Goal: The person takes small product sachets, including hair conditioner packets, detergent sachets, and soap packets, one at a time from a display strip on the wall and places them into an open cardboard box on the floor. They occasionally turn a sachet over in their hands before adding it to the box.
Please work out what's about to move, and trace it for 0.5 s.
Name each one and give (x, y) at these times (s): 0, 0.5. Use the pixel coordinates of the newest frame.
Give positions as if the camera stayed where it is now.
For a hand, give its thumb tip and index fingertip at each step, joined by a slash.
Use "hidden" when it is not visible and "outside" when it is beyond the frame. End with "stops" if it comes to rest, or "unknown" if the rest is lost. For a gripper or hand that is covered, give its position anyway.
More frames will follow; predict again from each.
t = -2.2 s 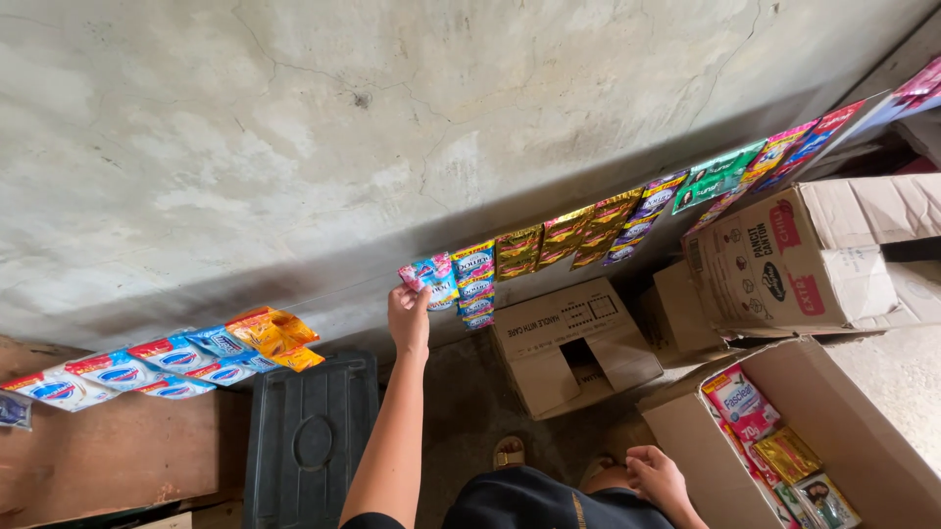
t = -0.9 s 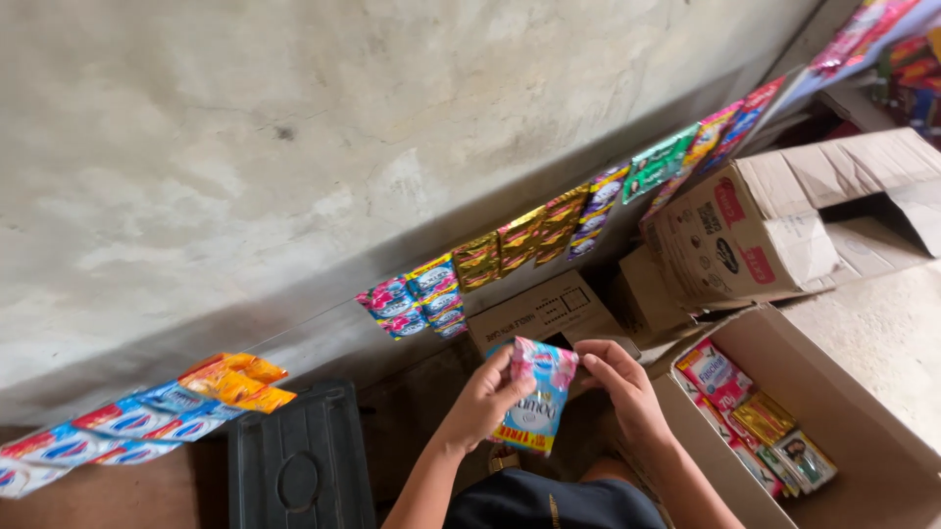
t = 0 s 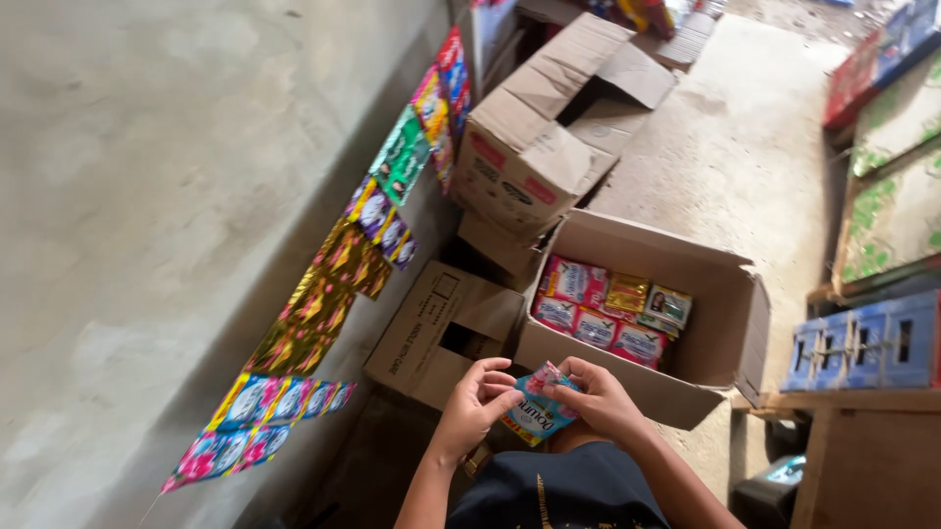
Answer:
small blue and pink Downy sachet pack: (538, 406) (556, 361)
left hand: (519, 396)/(510, 364) (520, 361)/(534, 354)
right hand: (547, 390)/(552, 390) (583, 355)/(578, 340)

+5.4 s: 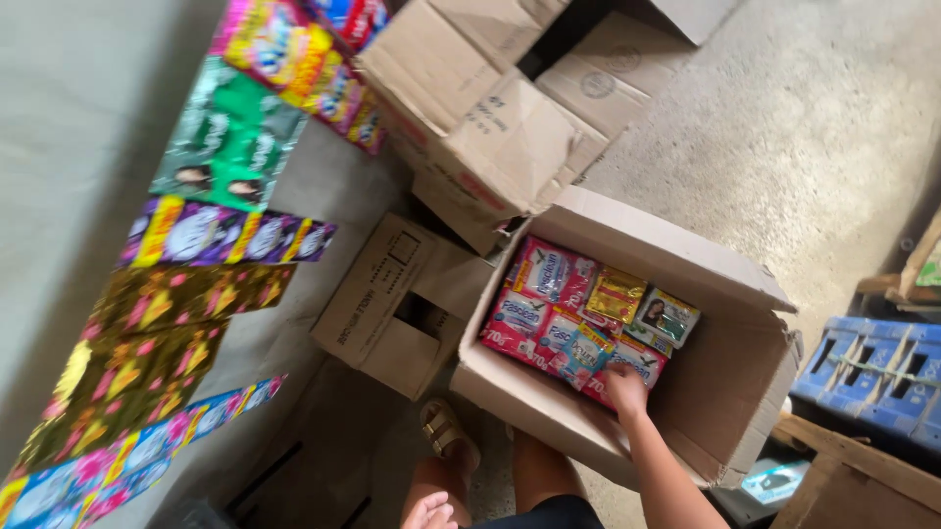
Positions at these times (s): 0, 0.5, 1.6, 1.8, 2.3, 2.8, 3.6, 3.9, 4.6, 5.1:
blue and pink Downy sachet strip: (125, 491) (125, 491) (133, 462) (128, 468) (123, 500) outside outside outside outside outside
left hand: (447, 507)/(443, 496) (357, 520)/(376, 519) outside outside outside outside outside outside outside outside
right hand: (605, 371)/(610, 365) (580, 363)/(584, 354) (421, 465)/(421, 460) (412, 482)/(414, 477) (418, 478)/(420, 472) (381, 469)/(385, 473) outside outside outside outside

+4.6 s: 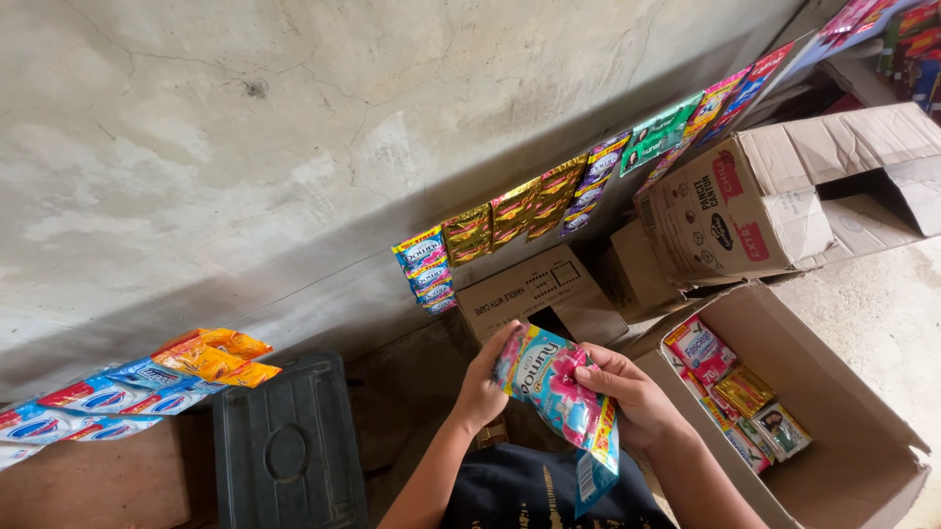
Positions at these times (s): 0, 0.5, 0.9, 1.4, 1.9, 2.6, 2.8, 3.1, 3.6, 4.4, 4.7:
blue and pink Downy sachet strip: (560, 394) (544, 384) (529, 380) (516, 367) (514, 365) (575, 399) (585, 397) (590, 390) (697, 485) (762, 460) (755, 449)
left hand: (524, 366)/(516, 325) (505, 361)/(516, 340) (517, 382)/(528, 346) (497, 331)/(522, 327) (475, 310)/(494, 298) (544, 354)/(578, 363) (587, 406)/(600, 373) (591, 409)/(601, 383) (683, 474)/(735, 483) (779, 456)/(765, 432) (765, 439)/(749, 416)
right hand: (580, 366)/(559, 358) (578, 370)/(567, 372) (560, 373)/(562, 375) (556, 384)/(559, 381) (563, 430)/(562, 420) (605, 363)/(592, 345) (623, 366)/(613, 341) (662, 388)/(636, 387) (724, 435)/(681, 434) (789, 450)/(763, 427) (779, 442)/(760, 420)

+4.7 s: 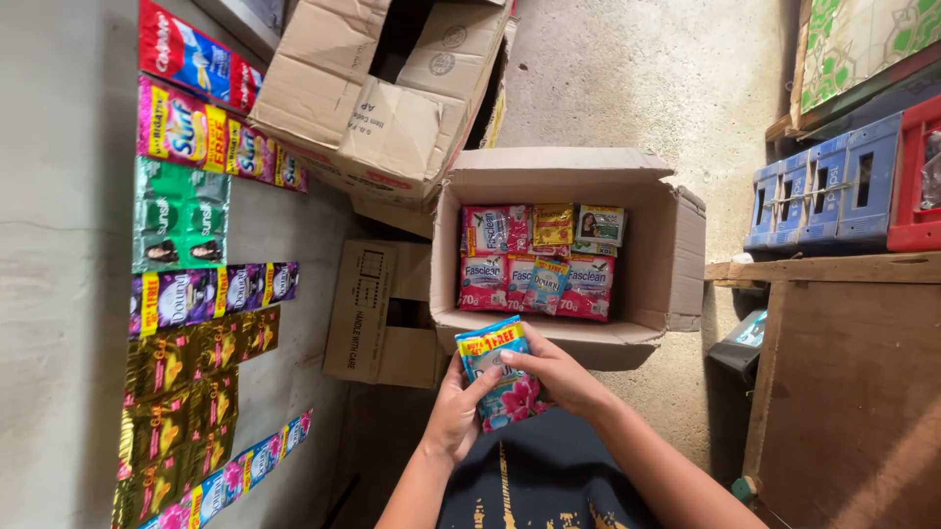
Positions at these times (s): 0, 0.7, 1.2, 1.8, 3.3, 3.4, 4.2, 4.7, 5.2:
small blue and pink Downy sachet pack: (544, 285) (544, 285) (546, 278) (536, 267) (536, 267) (536, 267) (536, 267) (537, 262) (537, 291)
blue and pink Downy sachet strip: (503, 373) (496, 384) (495, 407) (501, 415) (508, 411) (512, 394) (552, 298) (602, 279) (608, 285)
left hand: (494, 368)/(484, 341) (488, 378)/(477, 361) (495, 410)/(480, 393) (500, 421)/(484, 404) (507, 418)/(492, 401) (508, 401)/(496, 380) (548, 299)/(541, 287) (526, 278)/(521, 273) (536, 302)/(528, 295)
right hand: (508, 352)/(498, 329) (567, 294)/(569, 293) (577, 297)/(566, 293) (573, 302)/(561, 293) (587, 308)/(573, 286) (583, 305)/(568, 279) (560, 283)/(550, 278) (610, 261)/(607, 262) (618, 270)/(615, 271)

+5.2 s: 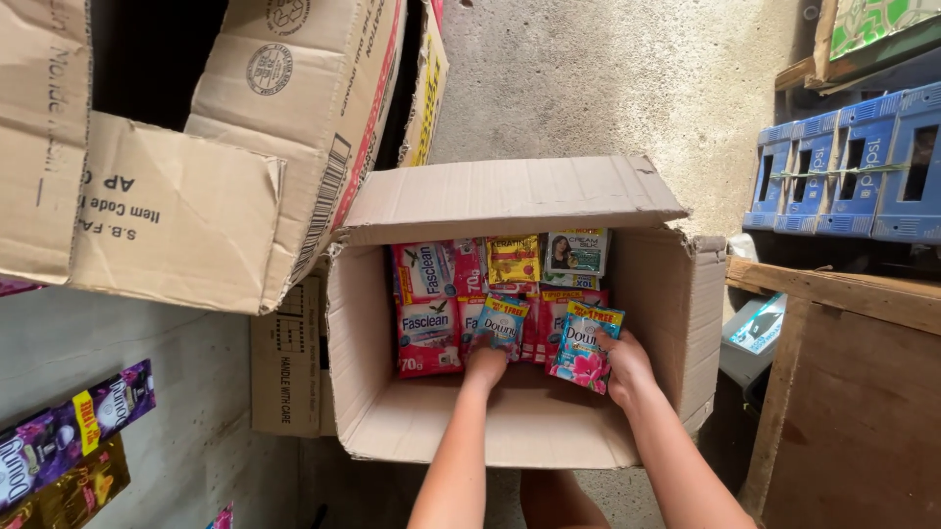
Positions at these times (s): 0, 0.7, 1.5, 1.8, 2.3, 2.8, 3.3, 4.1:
blue and pink Downy sachet strip: (585, 347) (569, 339) (526, 332) (498, 318) stops
long blue and pink Downy sachet strip: (222, 519) (222, 519) (222, 519) (222, 519) (222, 519) (222, 519) (222, 519) outside
left hand: (500, 345)/(489, 332) (505, 340)/(490, 320) (504, 344)/(503, 325) (479, 360)/(479, 340) (327, 509)/(374, 484) outside outside outside
right hand: (598, 329)/(593, 324) (577, 321)/(577, 315) (544, 323)/(551, 305) (546, 323)/(548, 309) (499, 377)/(493, 366) outside outside outside

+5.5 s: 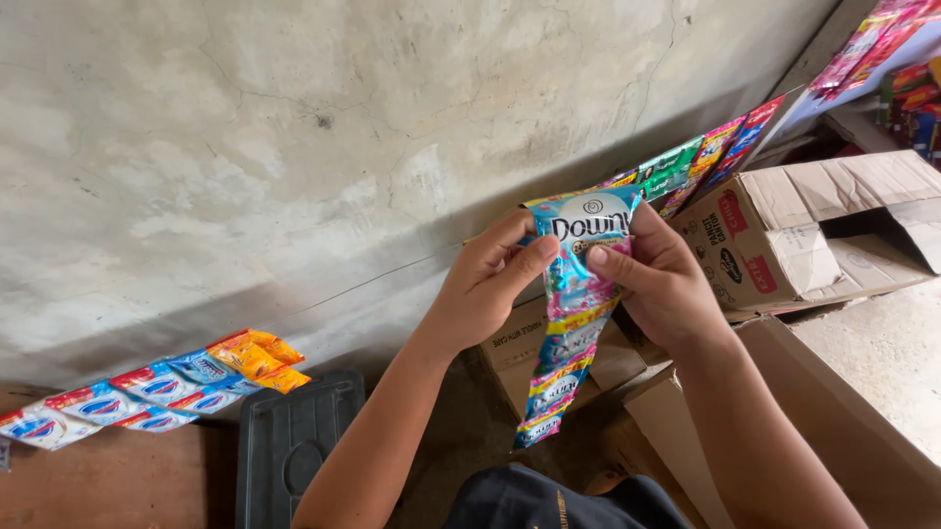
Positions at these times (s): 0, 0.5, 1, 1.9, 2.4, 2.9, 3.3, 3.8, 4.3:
long blue and pink Downy sachet strip: (579, 294) (661, 308) (678, 348) (578, 425) (586, 434) (586, 418) (574, 422) (552, 391) (516, 352)
left hand: (547, 243)/(565, 236) (584, 369)/(584, 293) (590, 368)/(600, 351) (491, 316)/(521, 301) (528, 345)/(565, 362) (539, 380)/(601, 389) (578, 408)/(601, 401) (549, 373)/(591, 370) (501, 310)/(543, 291)
right hand: (598, 252)/(591, 202) (733, 281)/(705, 203) (772, 354)/(707, 257) (658, 486)/(628, 426) (658, 470)/(633, 420) (602, 407)/(595, 375) (586, 411)/(602, 381) (623, 422)/(619, 385) (568, 472)/(568, 437)

